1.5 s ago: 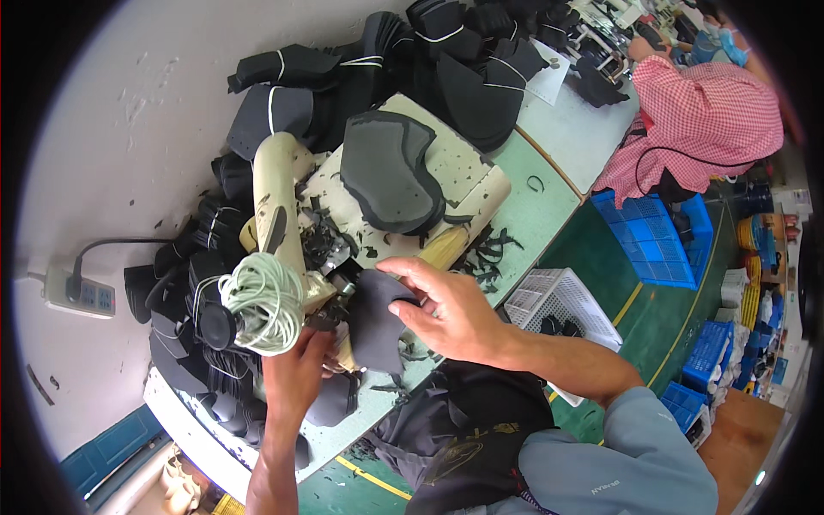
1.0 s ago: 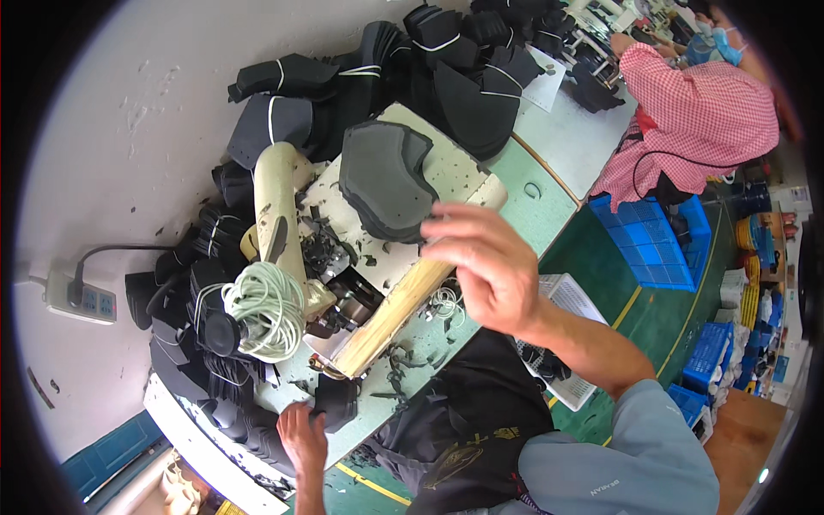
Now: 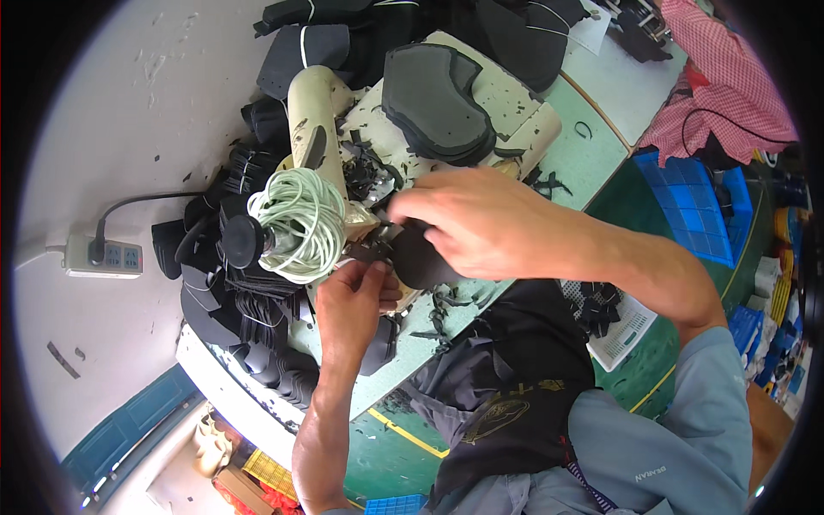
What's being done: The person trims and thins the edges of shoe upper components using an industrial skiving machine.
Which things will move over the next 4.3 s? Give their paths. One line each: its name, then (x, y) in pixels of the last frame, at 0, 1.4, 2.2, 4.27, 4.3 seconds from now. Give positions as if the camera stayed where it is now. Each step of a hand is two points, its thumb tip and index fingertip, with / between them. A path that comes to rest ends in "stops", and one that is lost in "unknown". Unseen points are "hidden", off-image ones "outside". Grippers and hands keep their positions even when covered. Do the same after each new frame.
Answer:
dark shoe upper piece: (420, 255) (421, 85) (429, 96) hidden hidden
dark shoe upper piece: (379, 345) (379, 345) (369, 306) (431, 93) (431, 93)
dark shoe upper piece: hidden hidden (357, 355) (365, 306) (369, 303)
left hand: (379, 262)/(386, 268) (364, 351)/(348, 335) (372, 275)/(368, 259) (364, 282)/(363, 268) (366, 276)/(363, 258)
right hand: (441, 232)/(415, 211) (509, 141)/(481, 126) (435, 240)/(418, 211) (433, 246)/(416, 224) (432, 243)/(414, 216)

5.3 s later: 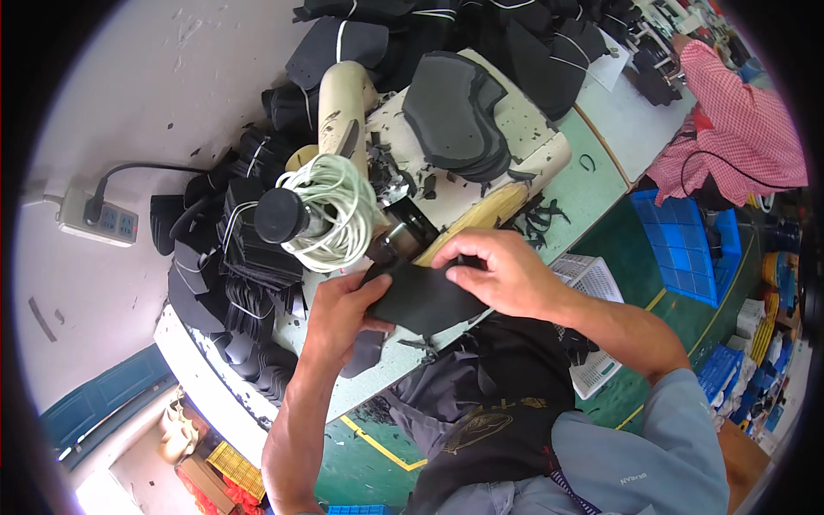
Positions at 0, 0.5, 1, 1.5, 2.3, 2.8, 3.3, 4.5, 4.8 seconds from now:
dark shoe upper piece: (422, 297) (418, 270) (448, 107) (448, 107) (448, 107) (448, 107) (448, 107) hidden hidden
dark shoe upper piece: (362, 353) (362, 353) (360, 349) (363, 315) (435, 317) (424, 292) (463, 183) hidden hidden
stack of grey shoe pieces: (456, 117) (456, 117) (456, 117) (456, 117) (456, 117) (456, 117) (456, 117) (585, 206) (556, 182)
left hand: (387, 276)/(394, 281) (373, 266)/(372, 264) (352, 363)/(340, 349) (363, 292)/(361, 279) (393, 314)/(407, 311) (393, 275)/(395, 285) (399, 306)/(403, 314) (588, 207)/(545, 173) (484, 349)/(471, 323)
right hand: (453, 275)/(443, 263) (452, 260)/(456, 211) (514, 169)/(494, 157) (439, 249)/(426, 234) (468, 300)/(461, 288) (476, 280)/(465, 256) (503, 209)/(493, 177) (597, 211)/(574, 198) (572, 180)/(572, 181)

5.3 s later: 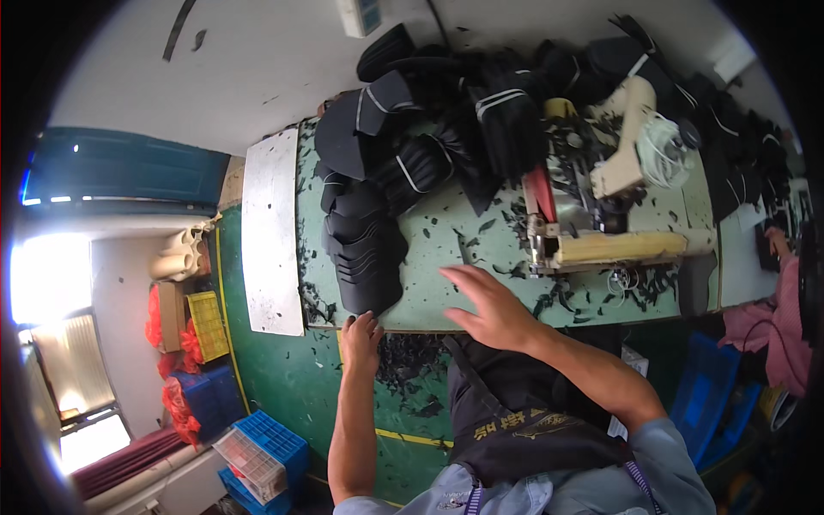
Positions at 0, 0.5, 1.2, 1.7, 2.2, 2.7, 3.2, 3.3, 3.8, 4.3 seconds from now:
stack of black shoe pieces: (368, 277) (363, 255) (508, 316) (569, 323) (575, 300) (578, 273) (588, 265) (594, 264) stops
left hand: (366, 314)/(356, 312) (373, 300)/(367, 285) (402, 273)/(476, 232) (494, 260)/(543, 236) (540, 246)/(532, 221) (561, 223)/(536, 219) (556, 228)/(539, 222) (561, 226)/(550, 224) (554, 229)/(543, 223) (550, 237)/(540, 229)
right hand: (452, 311)/(447, 268) (369, 286)/(362, 268) (518, 321)/(495, 310) (543, 331)/(521, 304) (557, 317)/(555, 283) (593, 282)/(582, 265) (600, 293)/(592, 266) (602, 295)/(594, 267) stops

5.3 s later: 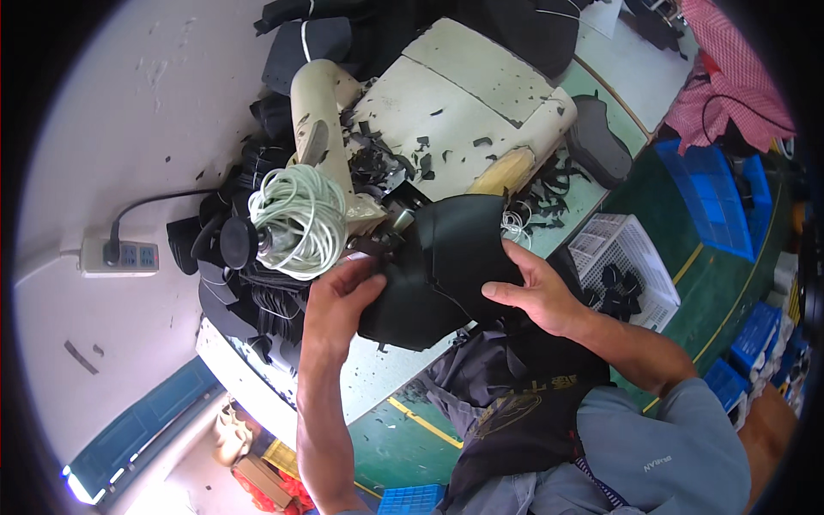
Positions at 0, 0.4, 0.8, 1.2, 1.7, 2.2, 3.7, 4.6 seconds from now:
stack of black shoe pieces: (438, 273) (442, 274) (448, 275) (457, 269) (476, 263) (407, 359) (396, 302) (396, 302)
second stack of black shoe pieces: (282, 353) (282, 353) (282, 353) (282, 353) (282, 353) (282, 353) (281, 388) (296, 415)
left hand: (383, 269)/(383, 259) (386, 259)/(386, 259) (383, 266)/(383, 262) (386, 277)/(382, 264) (398, 258)/(394, 254) (404, 361)/(386, 343) (331, 370)/(317, 365) (356, 391)/(325, 383)
right hand: (486, 288)/(475, 239) (495, 294)/(487, 241) (502, 293)/(490, 241) (504, 295)/(493, 240) (511, 296)/(504, 243) (419, 361)/(419, 340) (331, 358)/(327, 337) (355, 377)/(335, 374)

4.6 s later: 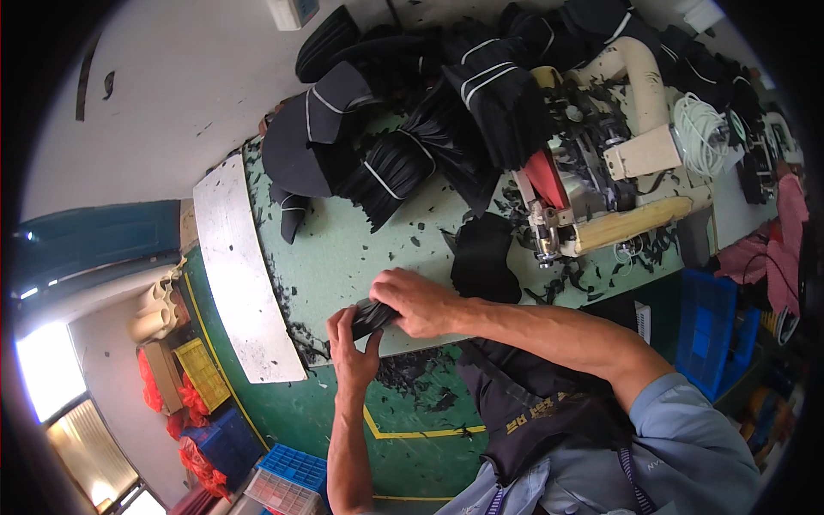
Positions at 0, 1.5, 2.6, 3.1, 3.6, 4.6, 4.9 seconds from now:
second stack of black shoe pieces: (372, 317) hidden (672, 289) (651, 264) (659, 251) (663, 243) (680, 241)
left hand: (375, 330)/(349, 303) (475, 318)/(487, 253) (565, 232)/(543, 218) (554, 208)/(532, 209) (553, 213)/(535, 213) (558, 210)/(540, 203) (569, 214)/(552, 212)
right hand: (394, 313)/(378, 297) (570, 414)/(544, 372) (600, 295)/(589, 266) (610, 259)/(587, 244) (613, 268)/(599, 243) (618, 269)/(609, 239) (624, 271)/(615, 241)

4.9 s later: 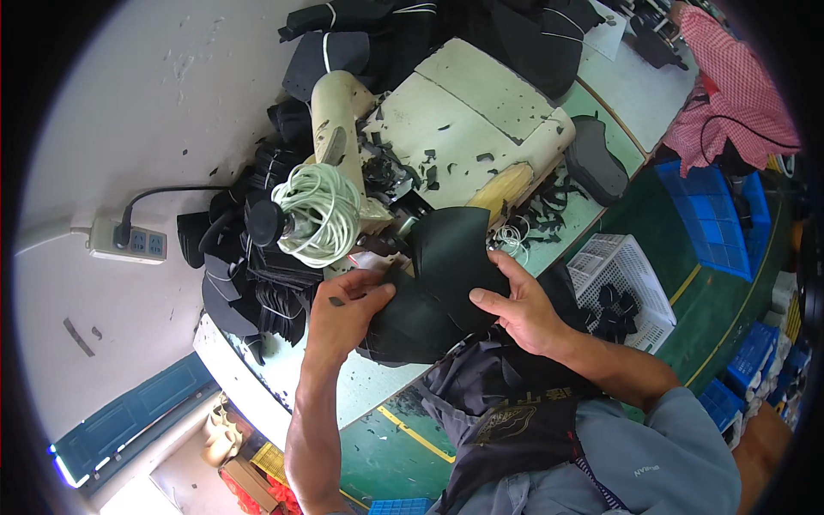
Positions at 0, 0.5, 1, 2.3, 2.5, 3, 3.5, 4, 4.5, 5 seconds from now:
second stack of black shoe pieces: (434, 287) (429, 291) (431, 287) (443, 284) (441, 285) (452, 283) (460, 278) (474, 276) (478, 298) (353, 335)
left hand: (389, 276)/(388, 273) (387, 278)/(385, 274) (388, 275)/(382, 272) (387, 274)/(384, 270) (384, 281)/(383, 264) (389, 285)/(384, 276) (386, 280)/(384, 271) (387, 278)/(380, 264) (432, 352)/(409, 319) (367, 341)/(351, 334)
right hand: (472, 293)/(465, 260) (471, 298)/(465, 263) (475, 297)/(468, 262) (493, 300)/(483, 256) (489, 299)/(479, 257) (498, 307)/(487, 256) (502, 303)/(488, 255) (511, 308)/(502, 252) (500, 340)/(489, 277) (373, 353)/(383, 338)

